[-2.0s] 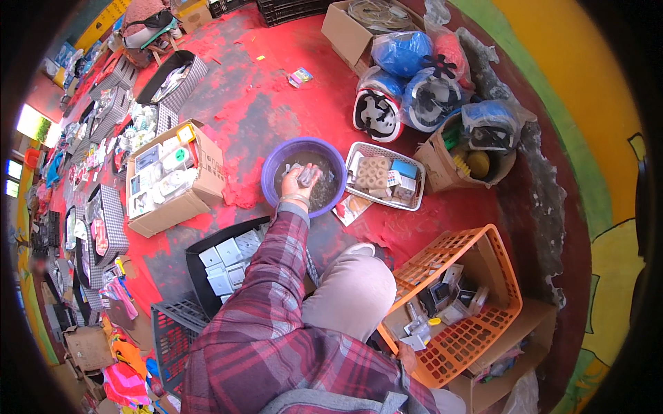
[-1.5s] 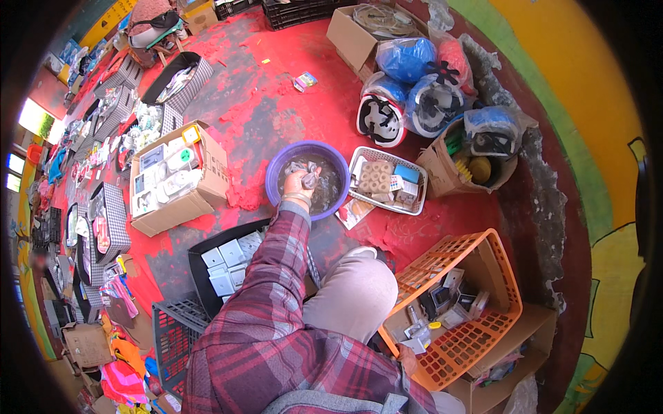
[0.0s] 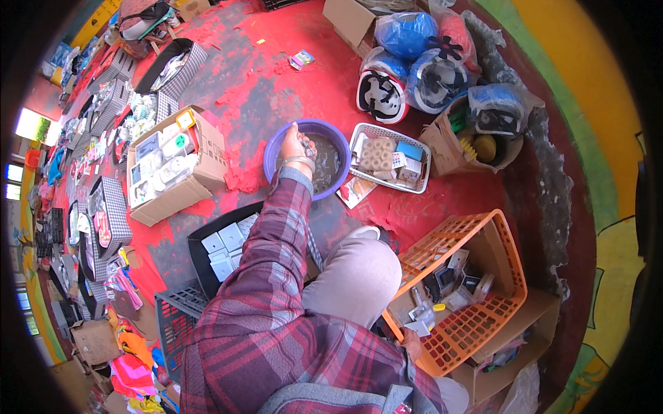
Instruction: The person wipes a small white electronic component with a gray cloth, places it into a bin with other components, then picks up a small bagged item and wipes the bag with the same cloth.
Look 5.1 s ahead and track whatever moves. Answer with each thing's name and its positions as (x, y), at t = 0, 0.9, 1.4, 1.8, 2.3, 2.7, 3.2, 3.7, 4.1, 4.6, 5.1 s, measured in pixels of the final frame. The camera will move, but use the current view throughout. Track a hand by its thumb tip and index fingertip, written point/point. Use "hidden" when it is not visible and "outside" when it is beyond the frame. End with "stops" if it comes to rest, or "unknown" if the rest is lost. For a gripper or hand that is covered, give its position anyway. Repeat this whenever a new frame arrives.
gray cloth: (305, 144) (307, 142) (314, 145) (304, 146) (306, 145) (307, 142) (334, 142) (453, 237) (453, 297) (438, 299) (433, 306)
purple plastic basin: (307, 159) (307, 159) (307, 159) (307, 159) (307, 159) (307, 159) (307, 159) (307, 159) (307, 161) (304, 143) (301, 123)
left hand: (291, 124)/(297, 137) (306, 133)/(310, 127) (303, 127)/(306, 131) (299, 126)/(301, 132) (301, 122)/(300, 133) (302, 118)/(300, 129) (318, 131)/(337, 130) (399, 200)/(409, 201) (315, 194)/(320, 193) (314, 173)/(316, 169) (310, 149)/(312, 145)
right hand: (395, 342)/(403, 330) (393, 341)/(402, 329) (395, 341)/(402, 330) (396, 341)/(403, 330) (395, 340)/(403, 329) (395, 340)/(401, 330) (400, 337)/(413, 320) (445, 250)/(461, 231) (447, 307)/(457, 294) (436, 308)/(444, 296) (431, 315)/(440, 303)

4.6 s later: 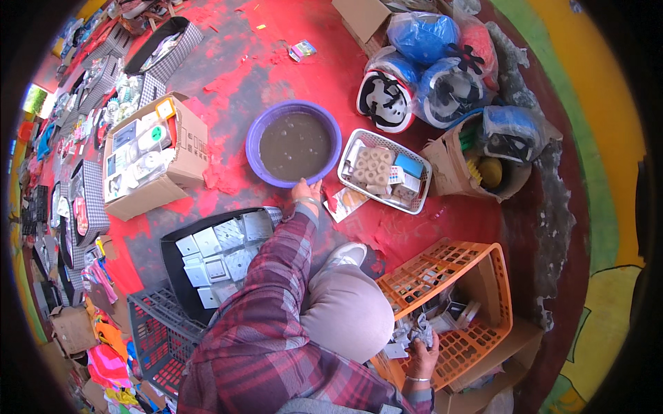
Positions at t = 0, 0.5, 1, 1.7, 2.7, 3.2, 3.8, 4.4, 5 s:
gray cloth: (422, 330) (416, 337) (413, 339) (413, 373) (434, 384) outside (440, 413) (454, 409) (439, 412)
purple plastic basin: (293, 144) (292, 121) (291, 113) stops
black-lined bin of white components: (224, 259) (224, 259) (224, 259) (230, 256) (300, 230) (312, 207) stops
left hand: (301, 178)/(303, 174) (299, 151)/(302, 146) (305, 146)/(307, 146) (299, 243)/(291, 245) (357, 201)/(348, 210) (436, 390)/(442, 378) (447, 412)/(451, 407) outside (476, 317)/(474, 311)
right hand: (418, 340)/(428, 327) (413, 347)/(423, 334) (412, 350)/(422, 338) (410, 376)/(417, 367) (442, 399)/(437, 373) outside outside (450, 388)/(455, 376) (448, 400)/(460, 395)

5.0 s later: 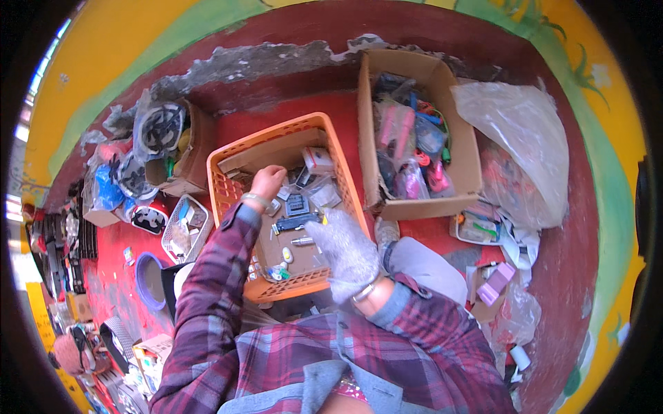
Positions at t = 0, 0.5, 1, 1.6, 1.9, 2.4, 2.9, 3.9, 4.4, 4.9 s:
gray cloth: (345, 252) (360, 232) (373, 218) (271, 217) (271, 208) (301, 178) (315, 173) (289, 220) (298, 220) (322, 179)
small white box in a clear bag: (318, 160) (322, 160) (294, 175) (232, 223) (244, 219) (265, 212) (273, 198) (264, 204) (259, 207) (276, 208)
left hand: (286, 170)/(285, 169) (320, 164)/(312, 171) (277, 186)/(281, 180) (215, 213)/(244, 197) (229, 206)/(254, 192) (242, 205)/(272, 190) (270, 218)/(273, 194) (288, 242)/(294, 217) (260, 220)/(269, 203) (271, 226)/(268, 204)
right hand: (321, 241)/(320, 221) (342, 230)/(329, 208) (350, 203)/(346, 181) (258, 228)/(257, 196) (255, 209)/(256, 183) (292, 164)/(288, 156) (322, 154)/(302, 141) (280, 224)/(267, 208) (286, 214)/(277, 195) (301, 176)/(300, 154)

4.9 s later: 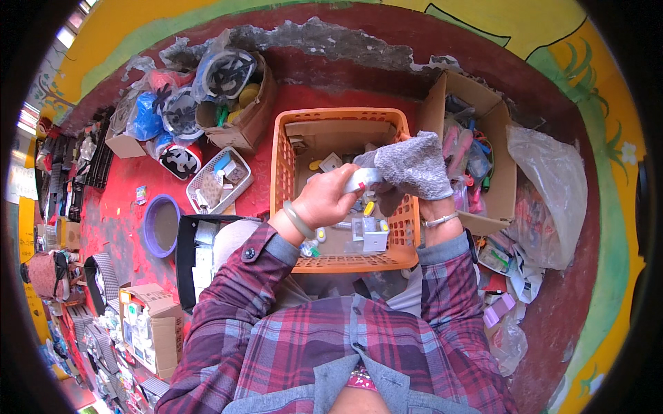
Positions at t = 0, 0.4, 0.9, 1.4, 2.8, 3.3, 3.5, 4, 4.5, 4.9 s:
gray cloth: (412, 166) (360, 180) (380, 190) (375, 175) (388, 164) (360, 161) (364, 160) (369, 149) (383, 162) (382, 155)
small white box in a clear bag: (364, 179) (352, 161) (354, 167) (363, 171) (369, 175) (365, 177) (364, 177) (360, 179) (345, 161) (360, 178)
left hand: (356, 194)/(359, 173) (349, 186)/(355, 162) (361, 191)/(366, 168) (358, 189)/(360, 166) (364, 185)/(366, 169) (319, 155)/(344, 154) (322, 155)/(350, 154) (363, 178)/(375, 174) (326, 151)/(343, 146) (356, 169)/(365, 160)
right hand: (396, 157)/(396, 138) (361, 181)/(365, 155) (381, 175)/(366, 167) (381, 165)/(375, 158) (393, 158)/(380, 153) (340, 193)/(331, 156) (343, 185)/(341, 150) (375, 156)/(376, 141) (378, 168)/(379, 136) (388, 151)/(378, 137)

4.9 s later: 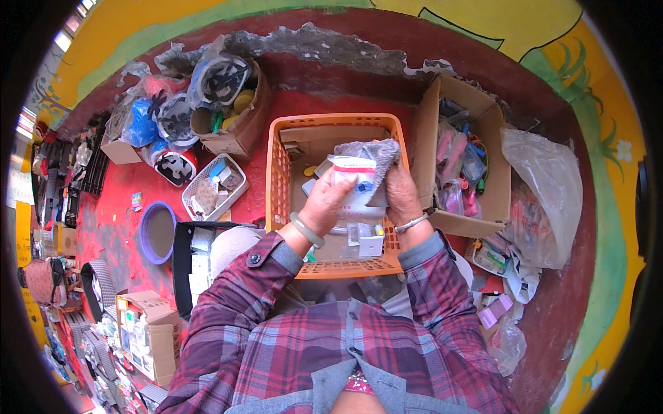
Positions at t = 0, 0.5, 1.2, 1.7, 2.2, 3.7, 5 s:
gray cloth: (377, 160) (373, 177) (373, 171) (390, 176) (413, 178) (408, 185) (399, 212)
small white box in a clear bag: (355, 184) (342, 158) (360, 208) (363, 208) (340, 179) (339, 164) (354, 209)
left hand: (351, 176)/(360, 166) (336, 164)/(339, 152) (358, 197)/(364, 191) (357, 202)/(360, 196) (329, 183)/(334, 171) (325, 171)/(329, 157) (347, 210)/(345, 200)
right hand: (384, 157)/(373, 143) (374, 164)/(367, 157) (373, 172)/(371, 165) (392, 166)/(387, 161) (389, 167)/(386, 148) (413, 169)/(388, 145) (373, 186)/(362, 163)

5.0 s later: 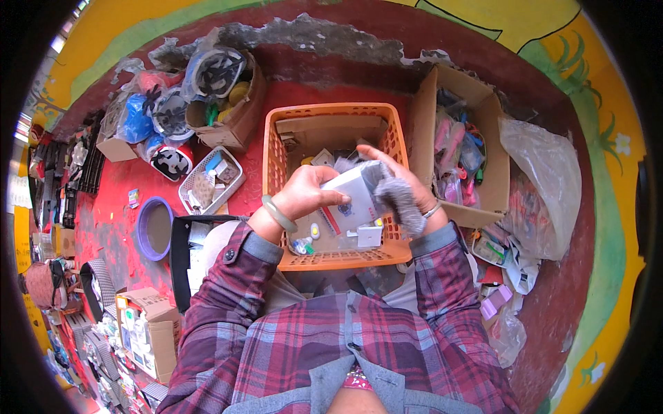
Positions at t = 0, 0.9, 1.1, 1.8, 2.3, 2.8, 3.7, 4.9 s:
gray cloth: (400, 201) (427, 157) (452, 158) (381, 175) (394, 181) (427, 144) (373, 154) (364, 148)
small white box in a clear bag: (353, 198) (347, 184) (323, 146) (358, 152) (369, 163) (342, 148) (346, 153) (352, 175)
left hand: (346, 199)/(344, 189) (335, 185)/(338, 179) (307, 154)/(316, 145) (349, 169)/(350, 153) (362, 178)/(362, 163) (333, 152)/(339, 150) (332, 153)/(345, 144) (344, 152)/(354, 146)
right hand: (374, 174)/(362, 152) (451, 139)/(443, 136) (490, 147)/(472, 129) (386, 150)/(375, 134) (394, 150)/(392, 137) (460, 139)/(440, 121) (374, 155)/(364, 130) (370, 152)/(372, 121)

